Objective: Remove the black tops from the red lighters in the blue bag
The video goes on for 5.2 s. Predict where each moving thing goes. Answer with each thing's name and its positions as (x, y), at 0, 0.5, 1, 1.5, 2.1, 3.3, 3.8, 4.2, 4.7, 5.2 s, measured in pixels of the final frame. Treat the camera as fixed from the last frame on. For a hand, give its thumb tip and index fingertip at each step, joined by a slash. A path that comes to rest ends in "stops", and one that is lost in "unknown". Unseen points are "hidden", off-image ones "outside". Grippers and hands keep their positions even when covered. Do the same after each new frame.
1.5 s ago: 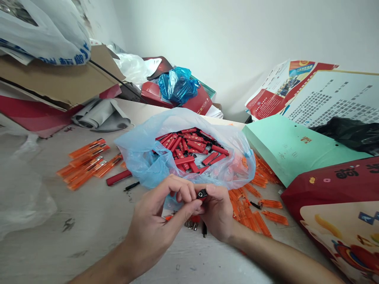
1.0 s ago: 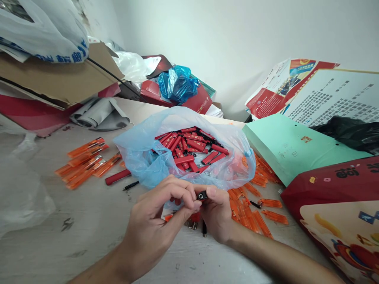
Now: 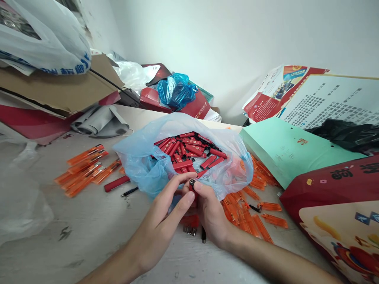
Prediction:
red lighter with black top: (192, 192) (192, 192) (191, 194) (183, 182) (159, 174) (169, 193) (148, 180) (119, 191) (82, 205) (82, 205)
red lighter with black top: hidden hidden hidden hidden hidden hidden hidden hidden (210, 163) (192, 179)
left hand: (191, 191)/(195, 176) (193, 195)/(196, 178) (199, 188)/(200, 186) (189, 180)/(191, 173) (163, 159)/(168, 170) (174, 174)/(166, 202) (164, 182)/(150, 195) unknown
right hand: (192, 182)/(193, 200) (191, 183)/(190, 201) (193, 184)/(190, 201) (193, 173)/(173, 183) (210, 157)/(206, 156) (213, 159)/(211, 158) (210, 159)/(211, 160) (209, 161)/(211, 161) (211, 152)/(205, 152) (190, 184)/(182, 179)

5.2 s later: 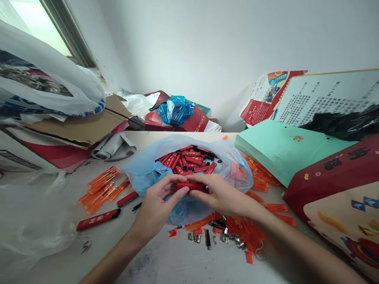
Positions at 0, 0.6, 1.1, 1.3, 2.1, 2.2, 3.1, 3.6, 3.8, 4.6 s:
red lighter with black top: (191, 186) (181, 192) (181, 192) (182, 191) (180, 189) (180, 190) (180, 190) (180, 191) (180, 191) (168, 194)
left hand: (190, 186)/(188, 180) (181, 193)/(190, 191) (179, 194)/(189, 190) (179, 193)/(187, 191) (179, 192)/(184, 190) (178, 192)/(184, 190) (177, 193)/(184, 190) (177, 193)/(184, 190) (177, 195)/(185, 195) (166, 192)/(171, 203)
right hand: (189, 191)/(182, 187) (183, 198)/(175, 190) (183, 198)/(177, 190) (184, 197)/(177, 187) (185, 195)/(178, 186) (185, 195)/(178, 186) (184, 195)/(177, 187) (185, 195)/(178, 187) (183, 196)/(177, 189) (207, 174)/(205, 172)

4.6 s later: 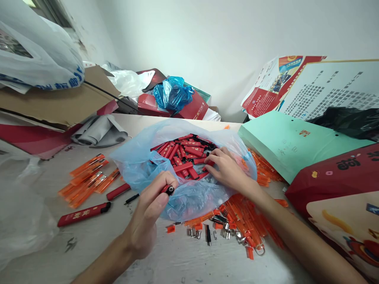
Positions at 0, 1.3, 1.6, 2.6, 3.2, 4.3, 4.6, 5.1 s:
red lighter with black top: (166, 190) (171, 190) (173, 190) (172, 189) (173, 189) (167, 185) (163, 185) (161, 184)
left hand: (164, 189)/(169, 200) (170, 189)/(175, 203) (173, 188)/(180, 200) (175, 185)/(179, 198) (175, 186)/(180, 198) (161, 176)/(169, 198) (160, 171)/(168, 195) (157, 169)/(168, 192)

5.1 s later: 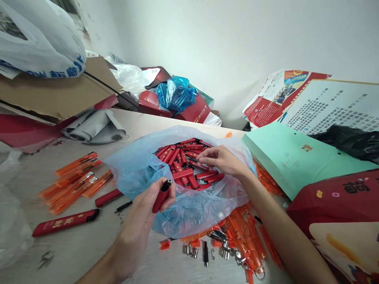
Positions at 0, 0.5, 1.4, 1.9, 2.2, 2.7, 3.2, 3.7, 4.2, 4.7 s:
red lighter with black top: (161, 196) (147, 193) (153, 194) (154, 210) (153, 213) (154, 207) (154, 209) stops
tiny metal spring: (195, 159) (173, 184) (173, 193) (173, 199) (174, 202) hidden hidden hidden hidden hidden
left hand: (159, 179)/(168, 205) (174, 185)/(169, 193) (167, 186)/(158, 207) (166, 201)/(165, 214) (165, 204)/(164, 219) (167, 197)/(166, 211) (170, 202)/(169, 213) (172, 202)/(166, 218) (172, 202)/(168, 216) (173, 201)/(172, 214)
right hand: (199, 160)/(197, 164) (172, 184)/(168, 188) (203, 163)/(186, 159) (201, 166)/(191, 163) (201, 165)/(193, 164) (178, 199)/(171, 191) (152, 228)/(163, 224) (155, 225)/(159, 218) (165, 220)/(161, 215) (169, 213)/(167, 212)

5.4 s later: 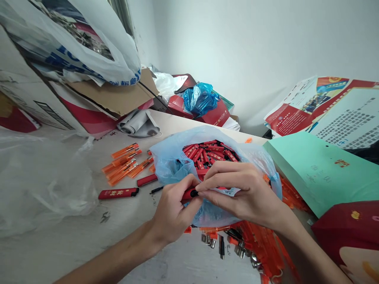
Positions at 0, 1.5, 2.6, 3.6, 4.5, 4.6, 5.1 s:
red lighter with black top: (189, 195) (195, 195) (195, 193) (184, 191) (185, 189) (186, 187) (189, 184)
left hand: (199, 191)/(197, 202) (197, 192)/(196, 201) (197, 189)/(197, 197) (200, 187)/(199, 199) (190, 192)/(198, 191) (185, 190)/(198, 192) (183, 187)/(196, 195)
right hand: (202, 192)/(198, 201) (212, 196)/(209, 197) (211, 194)/(210, 196) (206, 190)/(203, 188) (207, 191)/(203, 185) (206, 190)/(204, 184) (203, 200)/(201, 191)

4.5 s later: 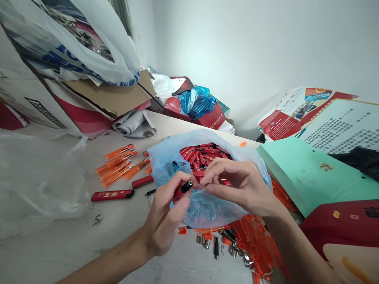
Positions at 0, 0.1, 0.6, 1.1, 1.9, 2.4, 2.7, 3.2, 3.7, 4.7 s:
red lighter with black top: (182, 190) (183, 188) (187, 186) (186, 185) (175, 185) (169, 184) (170, 184) (175, 181) (178, 182) (185, 189)
left hand: (187, 193)/(195, 192) (183, 191)/(195, 193) (181, 189)/(193, 196) (182, 188)/(191, 197) (193, 183)/(196, 190) (194, 179)/(196, 186) (197, 178)/(195, 189) (198, 177)/(194, 190) (191, 185)/(194, 185) (197, 189)/(198, 193)
right hand: (205, 192)/(200, 186) (203, 191)/(201, 185) (201, 200)/(199, 192) (200, 198)/(199, 194) (198, 190)/(194, 186) (200, 186)/(198, 181) (203, 185)/(199, 181) (207, 184)/(200, 185) (203, 191)/(198, 192) (206, 192)/(197, 196)

